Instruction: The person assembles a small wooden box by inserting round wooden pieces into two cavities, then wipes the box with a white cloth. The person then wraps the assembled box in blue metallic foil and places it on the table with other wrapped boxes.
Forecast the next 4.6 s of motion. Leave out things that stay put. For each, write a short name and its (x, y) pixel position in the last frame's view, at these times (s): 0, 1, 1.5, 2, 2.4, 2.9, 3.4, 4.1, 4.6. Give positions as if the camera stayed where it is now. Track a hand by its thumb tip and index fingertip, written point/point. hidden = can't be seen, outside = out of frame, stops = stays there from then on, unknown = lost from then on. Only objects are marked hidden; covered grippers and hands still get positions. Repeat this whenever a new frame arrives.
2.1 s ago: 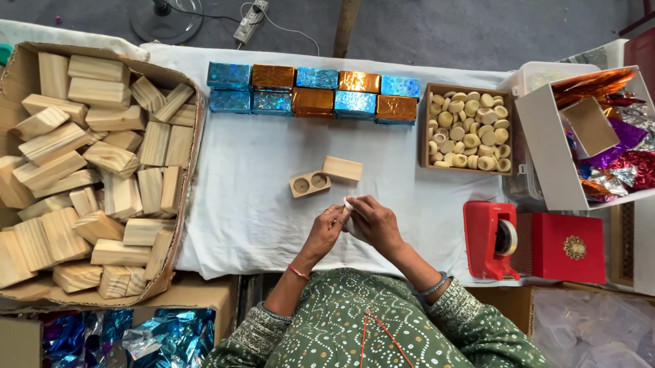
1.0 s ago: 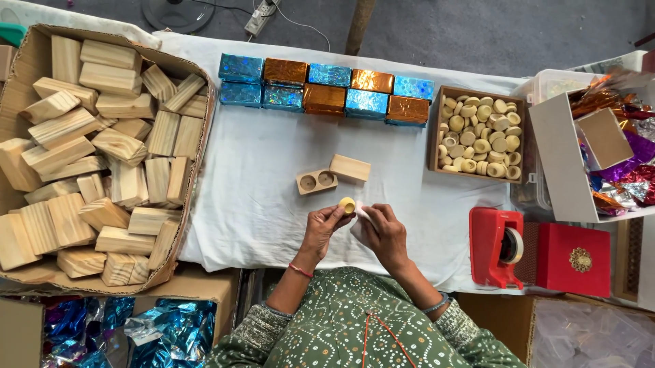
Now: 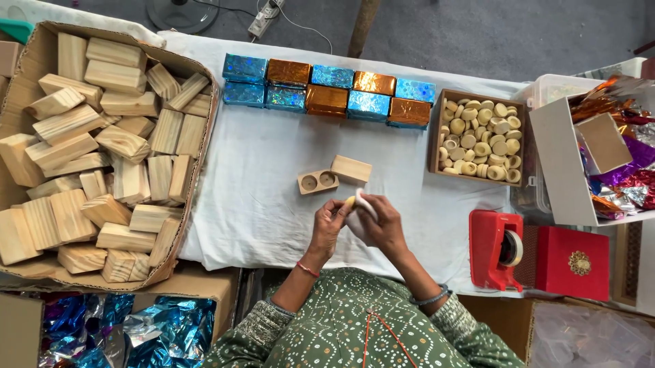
white wiping cloth: (361, 208) (361, 211) (351, 216) (364, 211) (356, 206) (361, 210) (346, 228) (356, 220) (354, 222)
right hand: (363, 207)/(362, 193) (362, 218)/(361, 206) (351, 219)/(350, 206) (364, 211)/(362, 198) (357, 214)/(356, 197) (359, 217)/(360, 203) (348, 221)/(345, 210) (354, 211)/(355, 197) (354, 220)/(354, 205)

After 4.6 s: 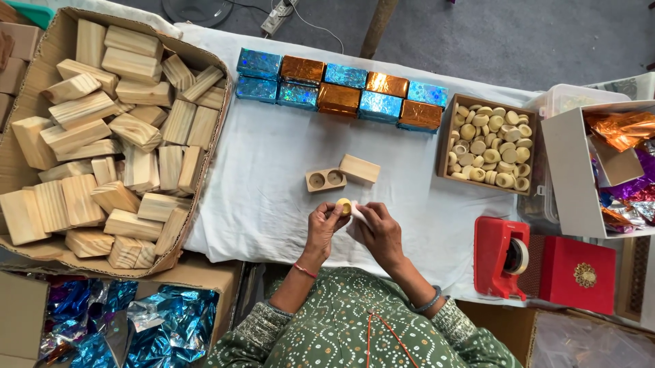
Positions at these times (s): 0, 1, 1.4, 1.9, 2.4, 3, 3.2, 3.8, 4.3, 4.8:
round yellowish wooden piece: (344, 208) (348, 201) (349, 209) (349, 215) (320, 185) stops
white wiping cloth: (357, 223) (353, 216) (354, 209) (360, 225) (384, 227) (389, 230) (394, 233) (485, 188) (492, 168) (432, 186)
left hand: (339, 205)/(342, 208) (342, 206)/(345, 201) (346, 209)/(352, 201) (356, 220)/(352, 204) (326, 195)/(318, 175) (329, 195)/(318, 172) (328, 204)/(319, 183) (320, 218)/(314, 206) (317, 222)/(315, 215) (354, 215)/(356, 205)
right hand: (358, 221)/(359, 206) (350, 223)/(352, 204) (351, 219)/(354, 199) (354, 222)/(357, 211) (378, 226)/(382, 217) (383, 230)/(386, 221) (392, 222)/(395, 220) (494, 173)/(500, 163) (503, 144)/(508, 129) (431, 175)/(440, 167)

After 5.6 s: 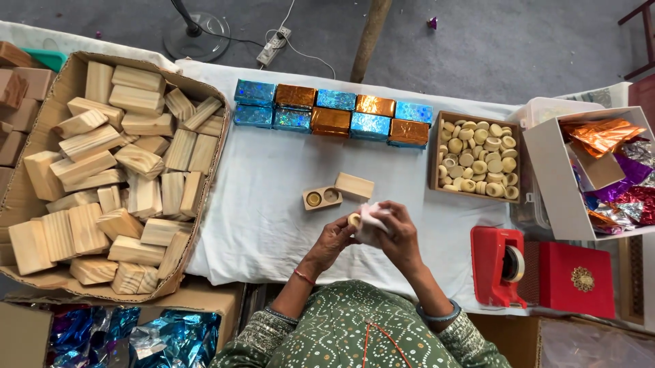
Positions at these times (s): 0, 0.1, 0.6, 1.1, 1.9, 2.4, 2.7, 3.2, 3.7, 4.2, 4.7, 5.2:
white wiping cloth: (370, 220) (364, 224) (361, 231) (369, 246) (360, 222) (361, 223) (359, 236) (369, 237) (361, 222) (366, 242) (357, 237) (362, 253)
left hand: (353, 225)/(364, 211) (355, 228)/(369, 222) (353, 226)/(367, 222) (360, 230)/(367, 214) (354, 229)/(362, 223) (349, 219)/(358, 219) (352, 228)/(355, 217) (356, 231)/(354, 210) (352, 224)/(360, 225) (343, 217)/(349, 213) (347, 220)/(350, 221) (357, 235)/(356, 217)
right hand: (376, 230)/(374, 213) (370, 233)/(366, 216) (359, 242)/(359, 225) (368, 231)/(362, 226) (360, 230)/(357, 212) (367, 231)/(365, 217) (361, 234)/(355, 220) (374, 220)/(367, 213) (363, 229)/(360, 211) (368, 238)/(368, 223) (360, 235)/(353, 223) (364, 234)/(359, 225)

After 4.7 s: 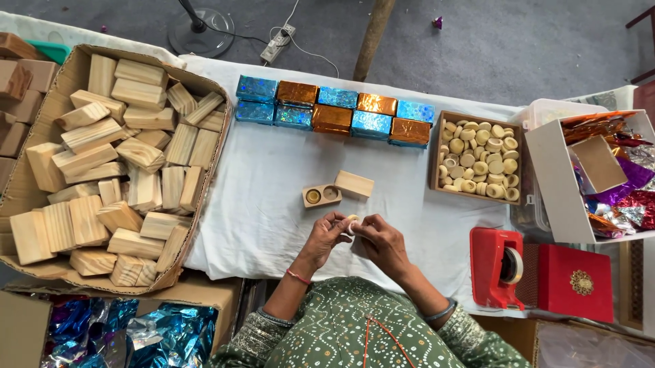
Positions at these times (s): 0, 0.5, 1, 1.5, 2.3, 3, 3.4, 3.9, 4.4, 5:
white wiping cloth: (357, 237) (362, 254) (359, 239) (353, 224) (362, 233) (354, 244) (357, 232) (354, 232) (360, 230) (356, 223)
left hand: (347, 221)/(350, 221) (357, 235)/(356, 218) (342, 220)/(351, 223) (348, 227)/(354, 229) (341, 221)/(349, 215) (348, 226)/(353, 215) (341, 220)/(348, 213) (348, 228)/(354, 224) (349, 225)/(355, 224) (345, 220)/(354, 220)

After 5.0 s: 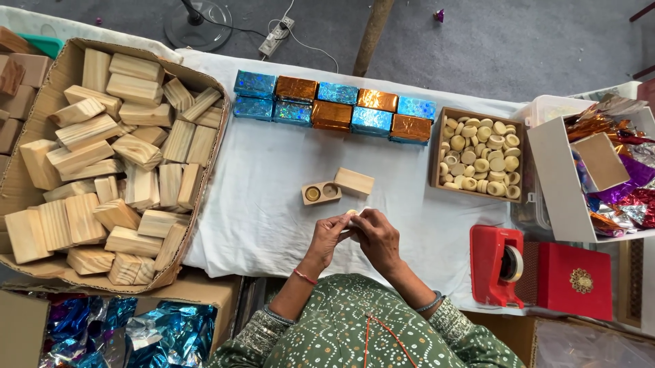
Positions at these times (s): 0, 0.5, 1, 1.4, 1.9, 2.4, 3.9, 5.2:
wooden box lid: (354, 182) (354, 182) (354, 182) (354, 182) (354, 182) (354, 182) (351, 185) (326, 197)
round pale wooden piece: (351, 214) (346, 209) (342, 211) (353, 219) (322, 194) (333, 191) (337, 194) hidden
white wiping cloth: (359, 219) (363, 234) (347, 236) (357, 234) (369, 242) (381, 246) (429, 224) (429, 224)
left hand: (347, 216)/(356, 215) (338, 208)/(347, 208) (333, 209)/(337, 211) (350, 220)/(352, 215) (326, 193)/(324, 192) (331, 188)/(329, 187) (323, 214)/(311, 195) (325, 214)/(313, 192)
right hand: (354, 227)/(353, 216) (366, 222)/(363, 214) (355, 239)/(348, 224) (355, 226)/(354, 218) (367, 228)/(368, 230) (379, 235)/(382, 234) (362, 190)/(368, 180) (377, 212)/(383, 189)

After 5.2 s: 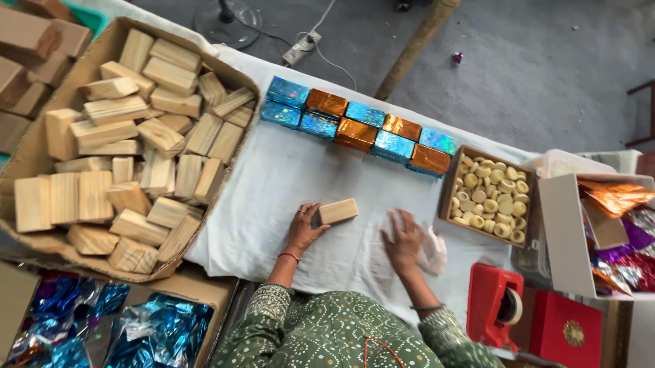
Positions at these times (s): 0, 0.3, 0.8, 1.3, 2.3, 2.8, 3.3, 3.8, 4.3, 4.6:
wooden box base with two cavities: (339, 216) (339, 215) (330, 218) (337, 213) (330, 215) (339, 224) (350, 215) (364, 235) (355, 236) (355, 238)
wooden box lid: (339, 211) (338, 209) (332, 211) (340, 208) (334, 209) (342, 218) (350, 210) (367, 230) (355, 230) (355, 233)
white wiping cloth: (433, 250) (425, 248) (343, 201) (335, 200) (348, 213) (355, 236) (358, 220) (387, 217) (385, 231) (378, 235)
left hand: (329, 226)/(321, 203) (328, 227)/(321, 203) (327, 226)/(320, 205) (323, 226)/(320, 205) (328, 223)/(310, 211) (327, 208)/(337, 205) (341, 212)/(350, 199) (360, 212)/(369, 209) (338, 213)/(347, 220) (346, 214)/(353, 219)
right hand: (382, 232)/(392, 211) (421, 250)/(428, 238) (333, 213)/(337, 200) (332, 206)/(337, 192) (336, 227)/(346, 204) (353, 238)/(358, 220) (354, 221)/(359, 204) (392, 198)/(388, 187) (363, 231)/(380, 216) (368, 228)/(372, 222)

